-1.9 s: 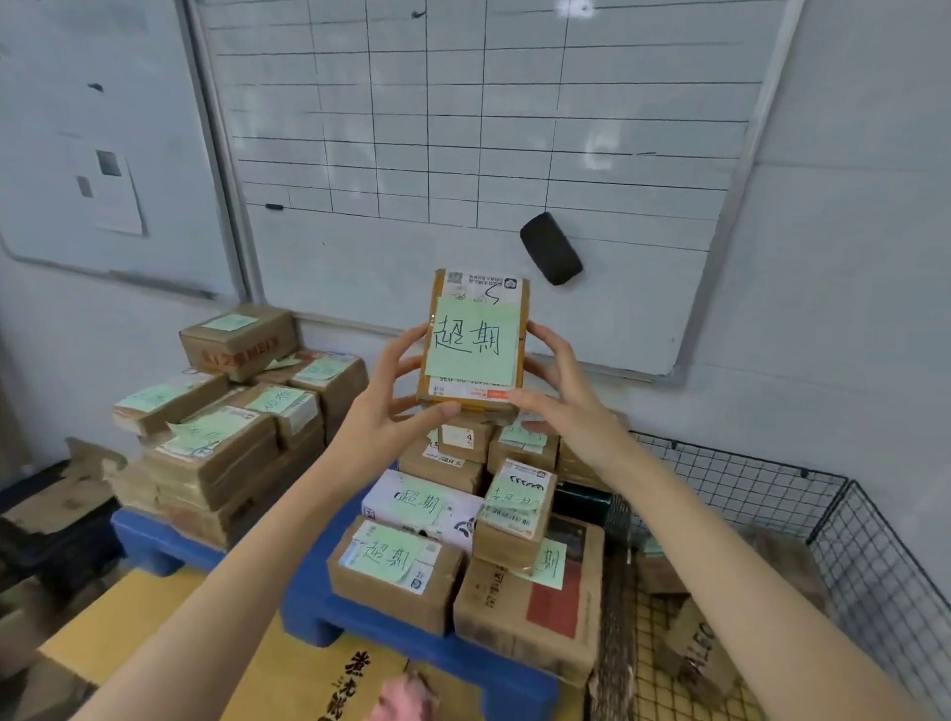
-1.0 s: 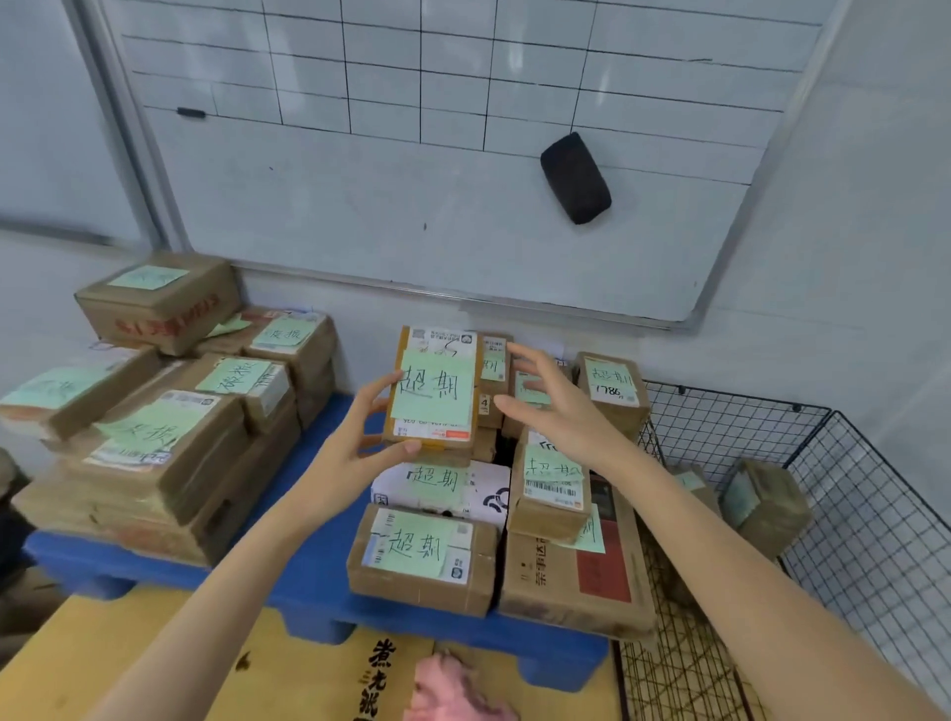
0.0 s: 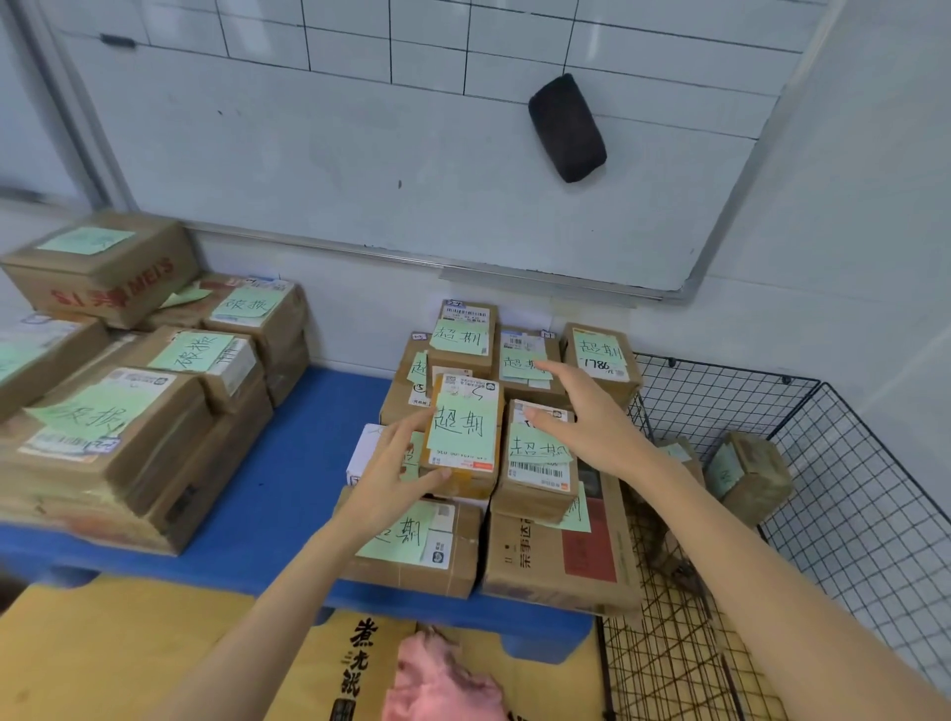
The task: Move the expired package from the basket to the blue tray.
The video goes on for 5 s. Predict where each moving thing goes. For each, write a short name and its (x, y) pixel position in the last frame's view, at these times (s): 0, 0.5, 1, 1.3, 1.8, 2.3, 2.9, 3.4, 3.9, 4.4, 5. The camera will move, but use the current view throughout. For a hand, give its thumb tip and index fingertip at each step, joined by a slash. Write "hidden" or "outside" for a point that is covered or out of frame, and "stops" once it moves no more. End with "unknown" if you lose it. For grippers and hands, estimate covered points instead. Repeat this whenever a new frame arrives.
HALEON cardboard box with green 超期 note: (669, 553) (669, 553) (669, 553) (669, 553) (669, 553) (672, 543) (655, 549) (661, 564) (702, 517) (811, 360) (898, 255)
left hand: (447, 469)/(438, 409) (484, 419)/(470, 369) (729, 443)/(683, 369) (864, 479)/(806, 401) (817, 483)/(789, 430) (738, 528)/(707, 488) (683, 554)/(662, 515) (698, 571)/(685, 538) (769, 553)/(739, 488) (906, 402)/(897, 325) outside
right hand: (524, 407)/(533, 357) (573, 421)/(585, 357) (796, 457)/(805, 395) (861, 477)/(862, 417) (812, 493)/(807, 445) (739, 544)/(739, 510) (710, 566)/(714, 528) (721, 580)/(721, 537) (791, 555)/(798, 497) (927, 401)/(939, 354) outside

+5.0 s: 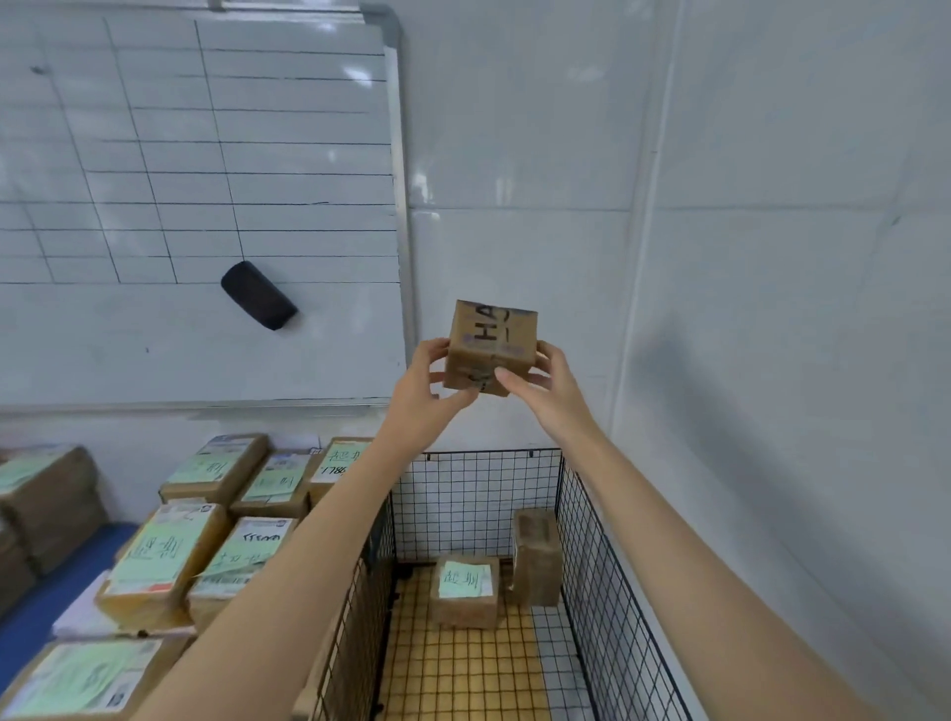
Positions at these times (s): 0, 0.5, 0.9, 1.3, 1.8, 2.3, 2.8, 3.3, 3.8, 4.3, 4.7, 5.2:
HALEON cardboard box with green 超期 note: (490, 346) (473, 342) (460, 319) (447, 325) (444, 377) (439, 429) (389, 431) (313, 437) (193, 478) (188, 483) (236, 520) (268, 601)
left hand: (475, 383)/(455, 340) (466, 371)/(431, 311) (438, 358)/(412, 316) (423, 372)/(394, 324) (398, 383)/(368, 325) (398, 445)/(394, 386) (340, 459)/(338, 414) (265, 482)/(251, 448) (134, 570)/(101, 489) (144, 571)/(113, 495) (190, 592)/(169, 530) (225, 671)/(219, 601)
right hand: (496, 371)/(523, 343) (479, 356)/(505, 323) (467, 371)/(498, 309) (463, 363)/(481, 312) (481, 370)/(500, 316) (453, 387)/(456, 355) (414, 387)/(428, 350) (324, 445)/(358, 383) (214, 498)/(253, 406) (198, 493)/(245, 422) (247, 506)/(283, 464) (328, 524)/(353, 484)

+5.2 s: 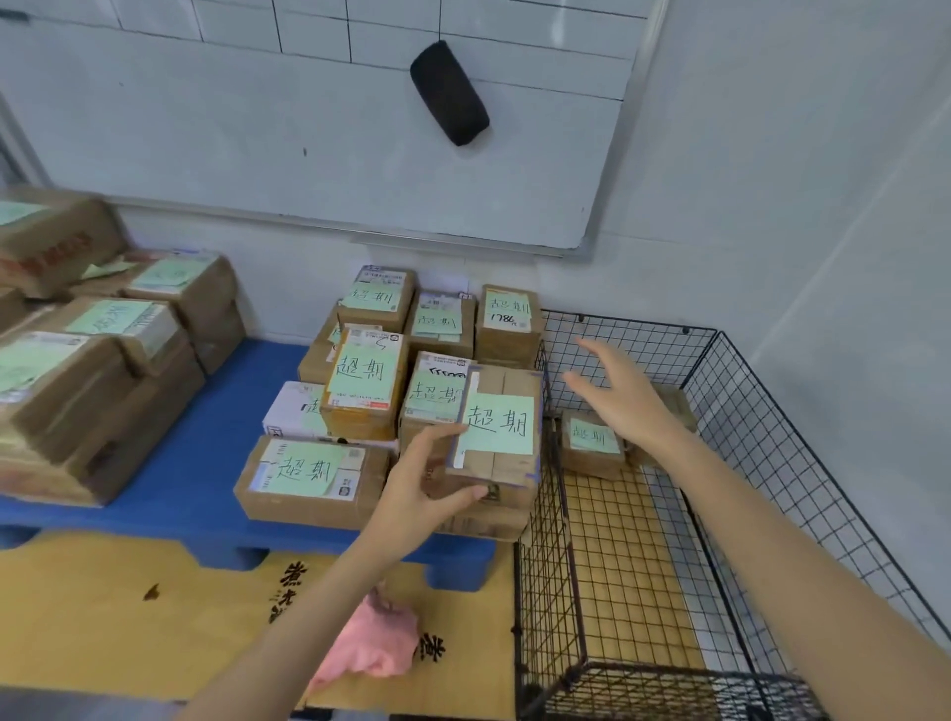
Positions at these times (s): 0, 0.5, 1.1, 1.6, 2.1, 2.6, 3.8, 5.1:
HALEON cardboard box with green 超期 note: (495, 433) (505, 447) (504, 455) (509, 423) stops
squarish cardboard box with green 超期 note: (591, 444) (591, 444) (591, 444) (591, 444) (591, 444) (591, 444) (595, 440) (666, 318)
left hand: (482, 486)/(466, 426) (491, 498)/(477, 437) (486, 499)/(477, 449) (483, 459)/(467, 411) (490, 458)/(468, 415) (509, 426)/(490, 382) (598, 447)/(571, 420) (678, 342)/(634, 306)
right hand: (564, 372)/(575, 335) (576, 378)/(589, 342) (577, 387)/(590, 354) (578, 396)/(592, 364) (589, 399)/(600, 369) (629, 394)/(629, 362) (625, 464)/(623, 443) (716, 340)/(725, 320)

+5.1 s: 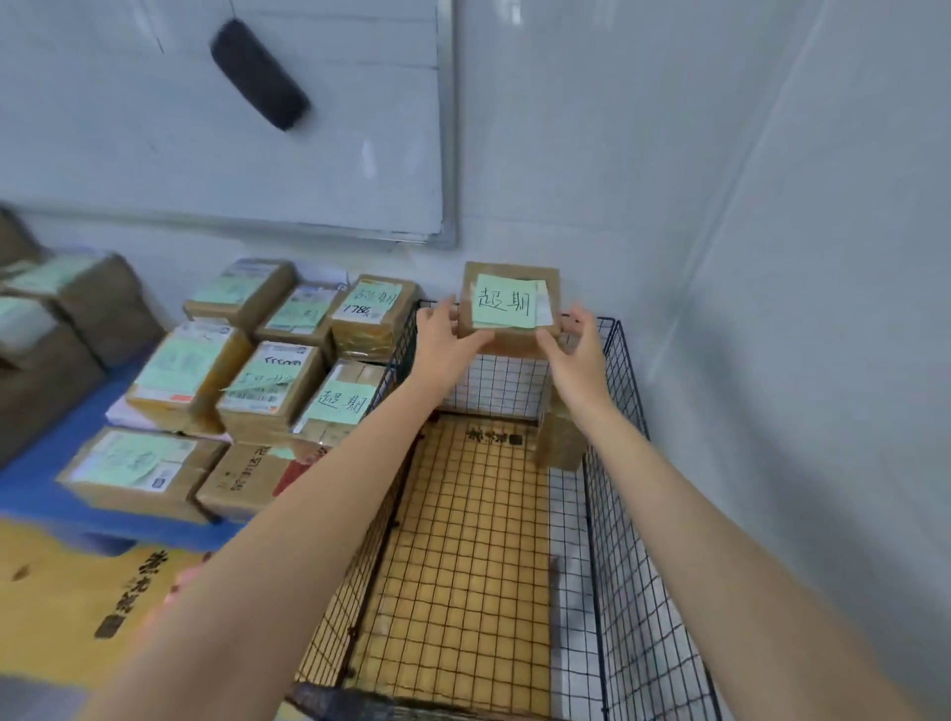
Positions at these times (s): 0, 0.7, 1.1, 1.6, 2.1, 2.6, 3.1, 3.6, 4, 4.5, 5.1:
squarish cardboard box with green 超期 note: (510, 308) (485, 86) (335, 66) (54, 211) (0, 352) (84, 434) (106, 436) (99, 435) (109, 441) stops
left hand: (492, 333)/(458, 295) (453, 163)/(373, 36) (287, 157)/(173, 24) outside outside (26, 454)/(10, 410) (46, 453)/(35, 412) (37, 437)/(36, 392) (88, 371)/(106, 329) (287, 356)/(295, 309) (477, 391)/(470, 341)
right hand: (538, 330)/(560, 309) (514, 158)/(578, 82) (389, 133)/(442, 32) (120, 269)/(155, 152) (17, 362)/(52, 286) (122, 352)/(145, 298) (132, 357)/(163, 309) (143, 358)/(173, 311) (206, 357)/(227, 302) (436, 375)/(475, 323) (538, 408)/(561, 362)

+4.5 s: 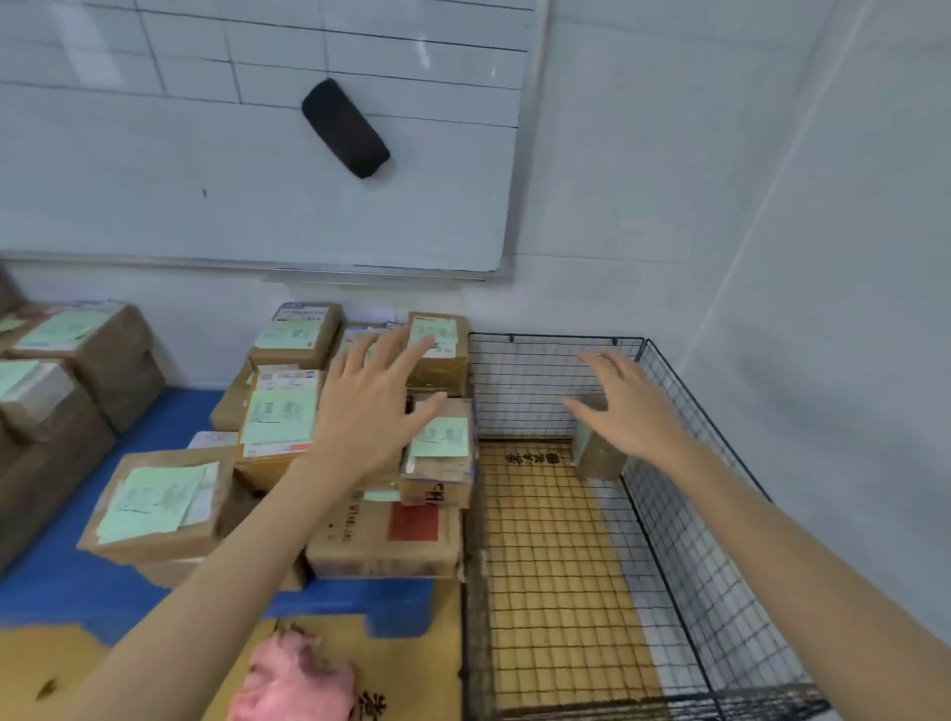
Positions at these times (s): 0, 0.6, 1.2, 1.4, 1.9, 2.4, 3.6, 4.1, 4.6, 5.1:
cardboard box with green 破损 note: (597, 443) (597, 443) (597, 443) (603, 429) (595, 430) (596, 431) (692, 270) (781, 200) (807, 174) (736, 174)
left hand: (440, 391)/(424, 346) (590, 408)/(570, 363) (578, 435)/(564, 401) (568, 438)/(555, 407) (568, 441)/(556, 414) (592, 458)/(580, 422) (661, 295)/(647, 244) (710, 256)/(749, 183) (749, 233)/(748, 209) (650, 250)/(618, 168)
right hand: (563, 396)/(582, 346) (624, 420)/(630, 377) (608, 454)/(611, 425) (604, 451)/(611, 417) (601, 448)/(600, 431) (604, 458)/(605, 425) (672, 305)/(738, 222) (757, 256)/(804, 219) (803, 219)/(793, 208) (738, 243)/(745, 171)

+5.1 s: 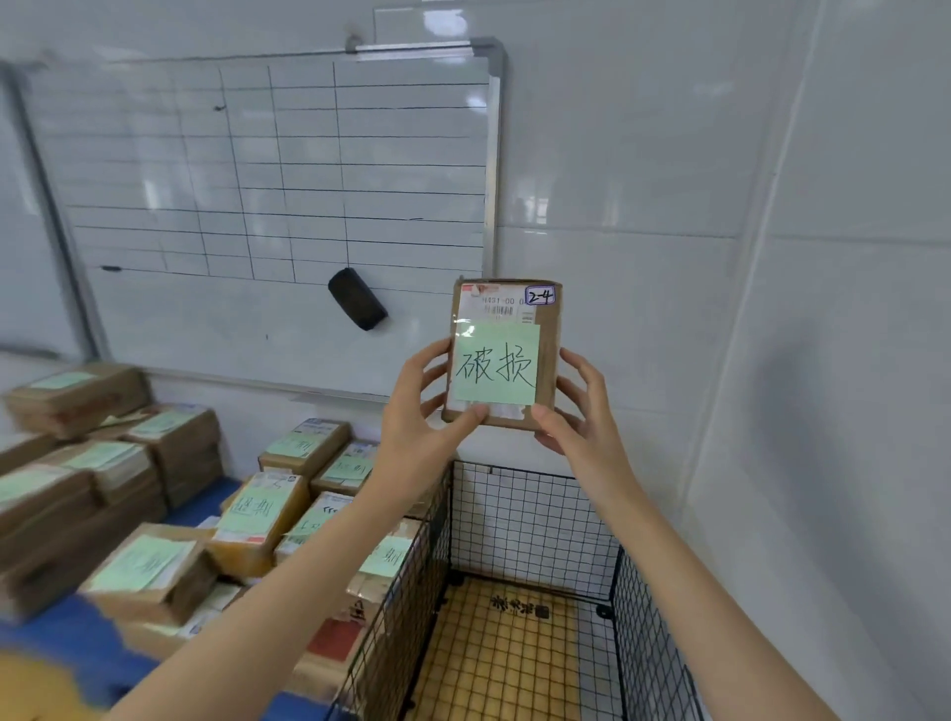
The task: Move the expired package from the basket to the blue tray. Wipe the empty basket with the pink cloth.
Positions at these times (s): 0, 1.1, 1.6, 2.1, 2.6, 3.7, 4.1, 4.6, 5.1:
cardboard box with green 破损 note: (504, 354) outside outside (96, 393) (134, 401) stops
left hand: (484, 404)/(453, 342) outside outside outside (8, 396)/(27, 368) (94, 388)/(141, 359) (121, 435)/(172, 398) (84, 572)/(125, 513) outside/(74, 655)
right hand: (528, 405)/(556, 347) outside outside (84, 396)/(115, 386) (122, 395)/(150, 395) (168, 415)/(208, 390) (202, 469)/(249, 435) (166, 588)/(209, 535) outside/(162, 706)

